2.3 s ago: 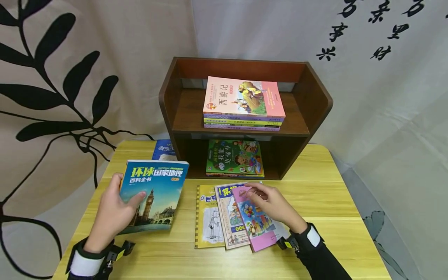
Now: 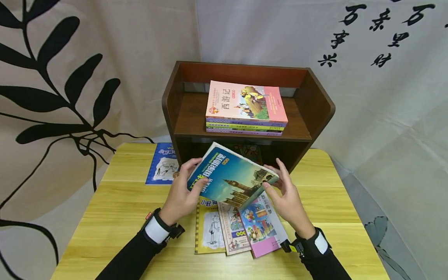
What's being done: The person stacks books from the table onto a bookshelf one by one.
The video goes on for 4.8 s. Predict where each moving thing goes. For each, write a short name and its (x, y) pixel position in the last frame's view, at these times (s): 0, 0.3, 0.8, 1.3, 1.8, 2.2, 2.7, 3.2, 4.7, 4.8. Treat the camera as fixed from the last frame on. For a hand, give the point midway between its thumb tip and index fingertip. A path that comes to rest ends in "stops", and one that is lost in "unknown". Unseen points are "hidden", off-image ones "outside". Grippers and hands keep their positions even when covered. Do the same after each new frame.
teal Big Ben geography book: (233, 177) (228, 174) (228, 183) (238, 170) (238, 176) (236, 176) (236, 175) (236, 171) (235, 160) (235, 160)
left hand: (205, 171) (196, 172) (200, 180) (213, 173) (218, 179) (217, 182) (216, 182) (216, 180) (216, 167) (216, 167)
right hand: (273, 173) (266, 188) (257, 195) (266, 180) (263, 183) (259, 185) (259, 186) (260, 183) (257, 171) (257, 171)

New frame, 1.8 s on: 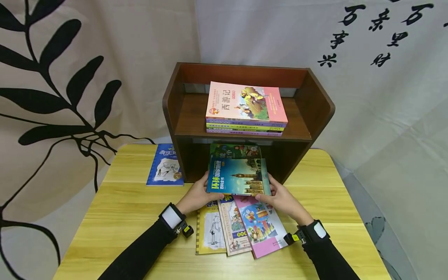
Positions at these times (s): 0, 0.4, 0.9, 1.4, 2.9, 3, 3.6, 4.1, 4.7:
teal Big Ben geography book: (238, 176) (236, 176) (236, 175) (236, 171) (236, 160) stops
left hand: (218, 180) (218, 182) (216, 183) (216, 180) (216, 168) (216, 168) (217, 167) (217, 167) (214, 171)
right hand: (263, 183) (259, 185) (260, 186) (260, 183) (258, 172) stops

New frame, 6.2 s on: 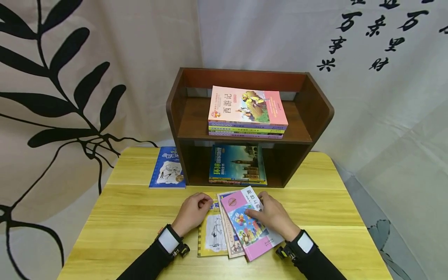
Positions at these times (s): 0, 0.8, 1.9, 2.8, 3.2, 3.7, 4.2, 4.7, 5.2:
pink and white book: (252, 222) (243, 198) (232, 169) (243, 143) (249, 127) (247, 125) (247, 117) (247, 111) (248, 108)
left hand: (213, 202) (228, 184) (197, 160) (211, 147) (218, 128) (218, 130) (221, 123) (222, 117) (224, 113)
right hand: (253, 205) (252, 189) (267, 181) (278, 158) (283, 136) (281, 136) (279, 127) (279, 120) (278, 116)

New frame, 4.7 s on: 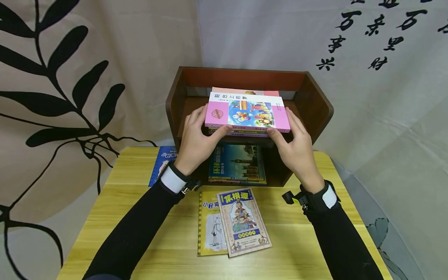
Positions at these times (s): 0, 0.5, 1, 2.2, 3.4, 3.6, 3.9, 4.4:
left hand: (222, 116) (224, 112) (224, 109) (218, 156) (220, 196) (222, 200) (224, 197) (230, 190)

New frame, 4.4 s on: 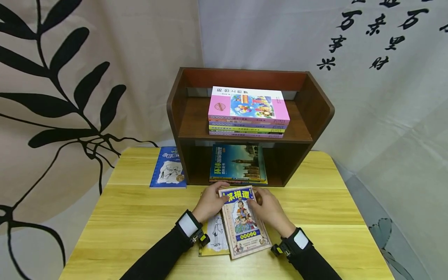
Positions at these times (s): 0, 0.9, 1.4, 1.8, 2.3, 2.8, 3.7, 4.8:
beige illustrated book with blue title: (244, 221) (240, 193) (240, 195) (230, 176) (231, 181) (237, 175) (236, 178) (237, 171)
left hand: (231, 191) (218, 175) (219, 178) (205, 169) (207, 176) (216, 178) (219, 181) (220, 177)
right hand: (251, 194) (265, 188) (266, 183) (272, 179) (255, 190) (261, 183) (256, 183) (257, 179)

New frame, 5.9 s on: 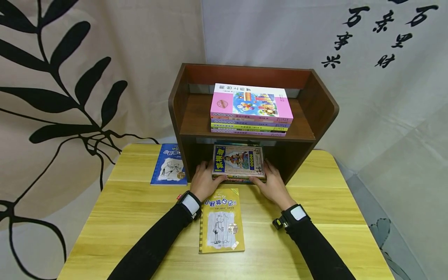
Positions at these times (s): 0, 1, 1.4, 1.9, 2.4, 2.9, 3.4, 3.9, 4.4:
blue Wimpy Kid book: (169, 164) (169, 164) (170, 163) (172, 164) (171, 162) (155, 157) (139, 153) (209, 171) (226, 176)
left hand: (220, 168) (197, 190) (165, 168) (164, 168) (161, 164) (146, 159) (135, 160) (197, 174) (214, 176)

